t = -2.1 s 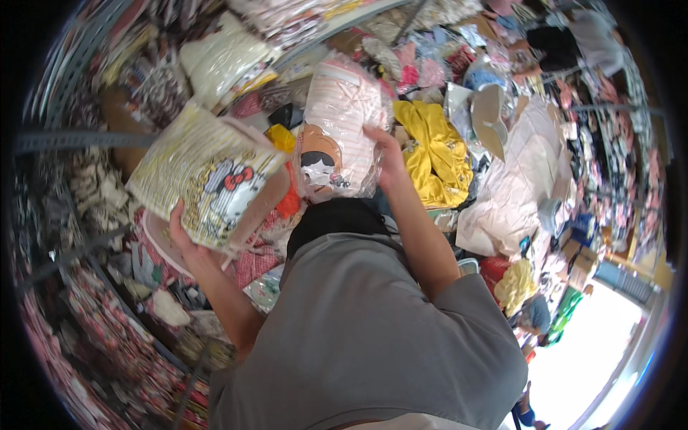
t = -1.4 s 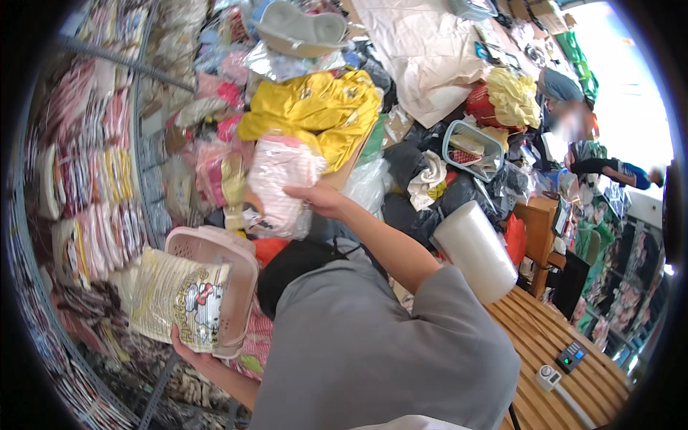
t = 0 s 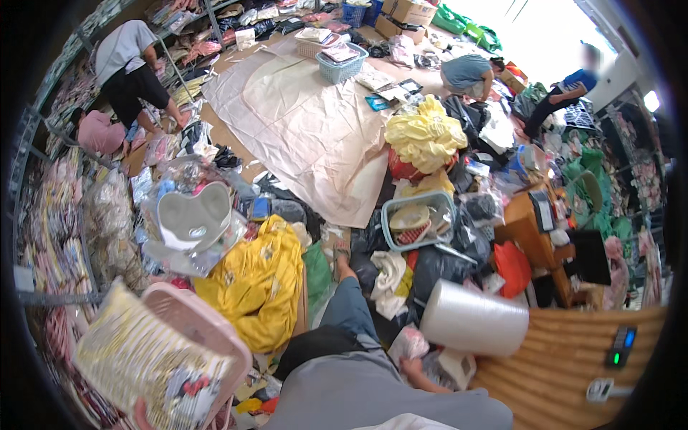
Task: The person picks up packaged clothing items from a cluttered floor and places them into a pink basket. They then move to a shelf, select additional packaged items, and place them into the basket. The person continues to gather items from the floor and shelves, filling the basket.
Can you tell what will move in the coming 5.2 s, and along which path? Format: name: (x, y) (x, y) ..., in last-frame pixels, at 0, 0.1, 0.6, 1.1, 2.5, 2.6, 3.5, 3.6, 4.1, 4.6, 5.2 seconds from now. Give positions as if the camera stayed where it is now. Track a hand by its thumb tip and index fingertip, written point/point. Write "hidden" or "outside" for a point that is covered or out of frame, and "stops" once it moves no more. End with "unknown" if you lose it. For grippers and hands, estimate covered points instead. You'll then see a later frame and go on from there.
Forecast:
pink plastic basket: (193, 349) (182, 292) (174, 129) (203, 77) (136, 79) (139, 79) (120, 103) (121, 106) (102, 108) (76, 137) (76, 132)
yellow Hello Kitty clothing package: (151, 365) (132, 319) (106, 132) (163, 79) (112, 82) (115, 80) (108, 102) (108, 105) (93, 108) (67, 128) (65, 131)
pink and white striped cartoon clothing package: (409, 345) (400, 323) (401, 198) (429, 226) (177, 45) (160, 49) (110, 85) (108, 90) (92, 137) (76, 147) (53, 168)
left hand: (142, 398)/(130, 379) (117, 336)/(108, 322) (65, 156)/(78, 154) (136, 80)/(141, 81) (108, 71)/(106, 85) (112, 70)/(111, 82) (107, 86)/(111, 101) (110, 87)/(113, 101) (91, 92)/(94, 106) (62, 112)/(68, 122) (60, 117)/(66, 126)
right hand: (399, 358)/(407, 354) (393, 338)/(405, 326) (400, 205)/(408, 205) (416, 231)/(421, 237) (182, 38)/(179, 44) (166, 40)/(163, 48) (113, 78)/(110, 88) (110, 83)/(108, 93) (92, 130)/(92, 141) (75, 142)/(75, 150) (52, 164)/(55, 166)

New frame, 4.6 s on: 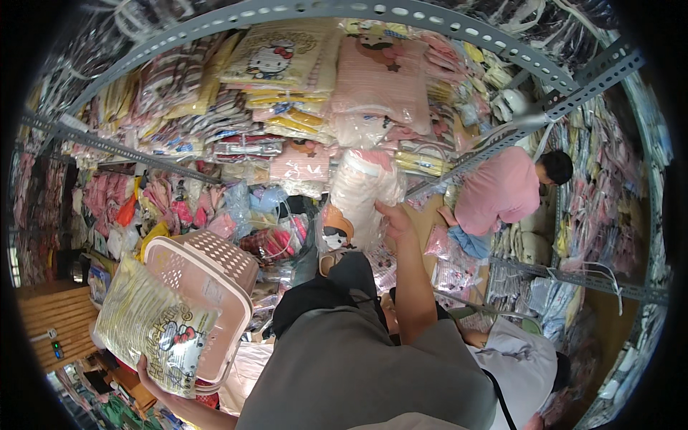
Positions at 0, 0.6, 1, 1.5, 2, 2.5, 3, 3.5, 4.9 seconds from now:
pink plastic basket: (202, 301) (223, 301) (235, 300) (232, 295) (238, 300) (239, 294) (237, 295) (235, 309) (304, 256)
yellow Hello Kitty clothing package: (156, 326) (171, 311) (183, 308) (178, 311) (184, 310) (188, 310) (190, 318) (189, 318) (259, 241)
pink and white striped cartoon clothing package: (360, 202) (394, 88) (336, 68) (270, 57) (304, 52) (398, 94) (407, 89) (417, 151) (488, 164)
flat pink clothing package with cartoon girl and star: (382, 81) (382, 81) (352, 41) (317, 54) (330, 41) (368, 88) stops
left hand: (138, 356)/(149, 339) (153, 341)/(165, 325) (162, 336)/(171, 320) (159, 343)/(166, 326) (166, 339)/(175, 321) (169, 338)/(177, 322) (174, 349)/(176, 336) (174, 344)/(181, 334) (248, 261)/(247, 258)
right hand: (376, 203)/(371, 187) (404, 86)/(409, 91) (328, 79)/(346, 71) (287, 95)/(288, 83) (304, 66)/(315, 71) (417, 89)/(421, 103) (420, 92)/(426, 97) (437, 152)/(430, 146) (500, 162)/(489, 160)

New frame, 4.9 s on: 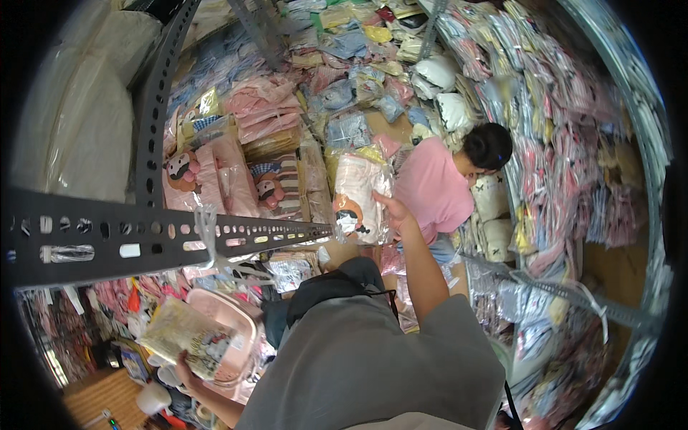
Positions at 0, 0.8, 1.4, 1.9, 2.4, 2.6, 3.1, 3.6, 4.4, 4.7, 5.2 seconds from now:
pink plastic basket: (224, 335) (259, 315) (257, 302) (288, 315) (307, 320) (304, 319) (299, 318) (297, 316) (296, 305) (294, 303) (301, 313)
yellow Hello Kitty clothing package: (188, 335) (228, 316) (234, 319) (251, 343) (267, 347) (264, 345) (260, 341) (258, 340) (261, 333) (258, 329) (263, 336)
pink and white striped cartoon clothing package: (361, 199) (357, 188) (300, 123) (287, 121) (211, 98) (188, 123) (186, 111) (193, 190) (193, 183) stops
left hand: (183, 352)/(186, 347) (223, 327)/(226, 323) (231, 343)/(234, 340) (261, 366)/(263, 359) (283, 376)/(281, 370) (278, 374)/(277, 367) (272, 363)/(276, 357) (271, 361)/(276, 357) (277, 359)/(275, 351) (272, 354)/(276, 345) (279, 363)/(278, 355)
right hand: (374, 192)/(367, 191) (370, 182)/(359, 180) (314, 109)/(300, 115) (300, 103)/(294, 106) (209, 86)/(212, 98) (192, 117)/(203, 127) (181, 106)/(193, 119) (174, 180)/(178, 156) (213, 142)/(210, 140) (220, 145)/(214, 142) (209, 144)/(210, 144)

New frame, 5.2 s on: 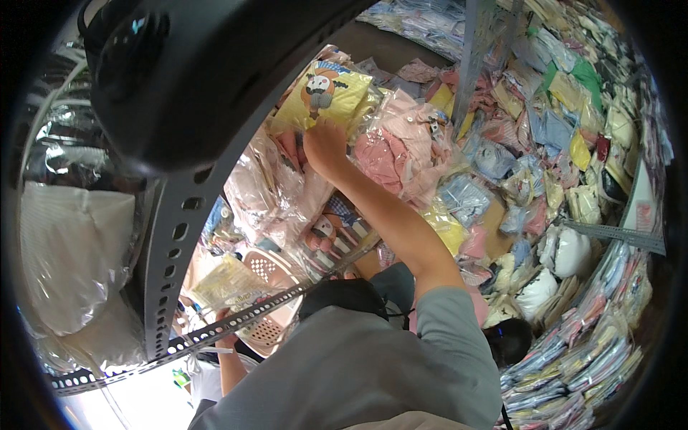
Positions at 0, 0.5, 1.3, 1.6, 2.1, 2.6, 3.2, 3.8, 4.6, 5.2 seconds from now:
pink plastic basket: (265, 301) (254, 297) (262, 308) (261, 311) (273, 297) (275, 288) (270, 289) (273, 288) stops
yellow Hello Kitty clothing package: (229, 288) (218, 295) (224, 306) (226, 309) (238, 285) (241, 272) (240, 281) stops
yellow cartoon girl clothing package: (323, 99) (342, 95) stops
two-tone pink clothing package: (400, 142) (400, 142) (400, 142) (400, 142) (400, 142) (428, 146) (395, 147) (397, 144) (389, 156) (397, 157)
left hand: (220, 317)/(226, 307) (216, 306)/(225, 300) (218, 325)/(227, 319) (221, 324)/(230, 318) (230, 307)/(239, 300) (234, 295)/(241, 290) (234, 297)/(241, 293) (232, 300)/(237, 295) (233, 304)/(237, 299) (235, 293)/(243, 290)
right hand: (313, 140)/(315, 139) (292, 90)/(298, 81) (281, 111)/(282, 108) (280, 111)/(279, 110) (354, 147)/(380, 108) (439, 146)/(443, 126) (392, 191)/(401, 151) (389, 176)/(412, 130) (362, 192)/(364, 172) (377, 171)/(400, 144)

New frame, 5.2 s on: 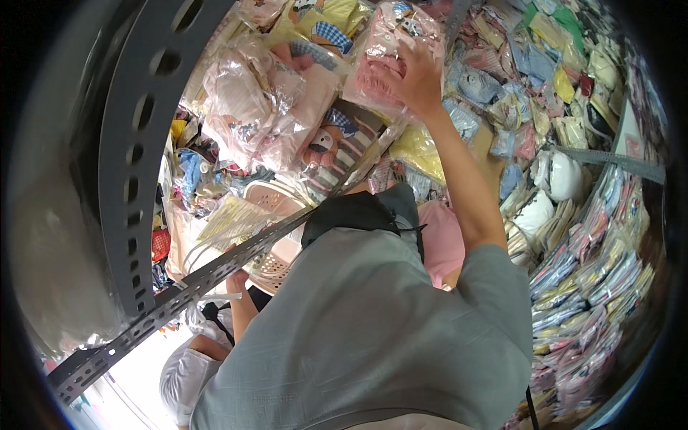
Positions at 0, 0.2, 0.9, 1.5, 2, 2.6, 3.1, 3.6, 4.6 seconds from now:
pink plastic basket: (271, 231) (270, 225) (270, 241) (256, 235) (247, 244) (240, 231) (227, 226) (219, 233) (235, 211)
yellow Hello Kitty clothing package: (234, 228) (239, 222) (240, 235) (240, 228) (234, 233) (232, 218) (222, 215) (212, 225) (221, 220)
pink and white striped cartoon clothing package: (245, 88) (245, 88) (253, 136) (255, 104) (291, 103) (339, 287) (205, 260) (143, 159) (128, 105)
left hand: (228, 247)/(235, 242) (229, 238)/(241, 232) (232, 240)/(237, 234) (236, 236)/(239, 230) (232, 241)/(233, 235) (231, 227)/(233, 222) (222, 222)/(222, 216) (213, 234)/(215, 231) (220, 233)/(225, 233)
right hand: (379, 67)/(400, 41) (347, 104)/(359, 98) (264, 93)/(285, 84) (326, 83)/(355, 70) (361, 84)/(365, 91) (385, 294)/(409, 288) (231, 258)/(241, 252) (162, 124)/(176, 103) (150, 54)/(141, 51)

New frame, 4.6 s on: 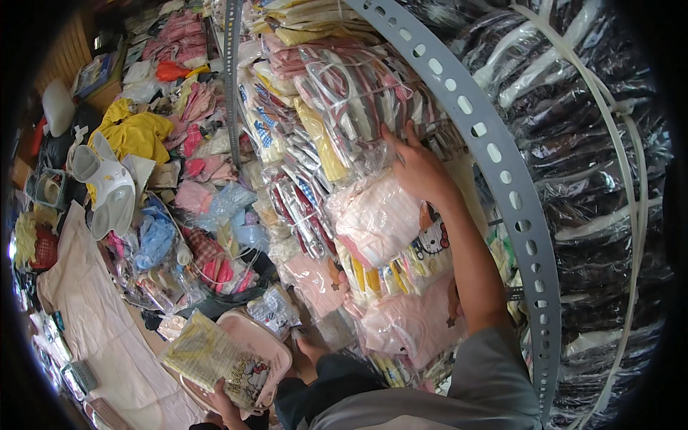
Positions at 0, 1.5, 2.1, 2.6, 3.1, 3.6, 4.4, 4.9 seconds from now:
pink plastic basket: (245, 360) (259, 371) (265, 368) (258, 377) (260, 377) (264, 380) (260, 380) (258, 380)
yellow Hello Kitty clothing package: (217, 360) (235, 376) (239, 370) (237, 377) stops
pink and white striped cartoon clothing package: (376, 213) (489, 212) (441, 229) (441, 229) (441, 229) (441, 229) (441, 229) (435, 236)
gray and red striped cartoon clothing package: hidden hidden (461, 135) (478, 141) (435, 184) (446, 180) (455, 156) hidden
left hand: (222, 382)/(216, 376) (239, 393)/(235, 388) (240, 389)/(234, 382) (242, 394)/(243, 390) stops
right hand: (400, 158)/(386, 125) (474, 176)/(471, 167) (475, 124)/(471, 132) (510, 162)/(501, 150) (471, 201)/(467, 190) (489, 198)/(483, 191) (480, 136)/(476, 140) (469, 222)/(462, 233)

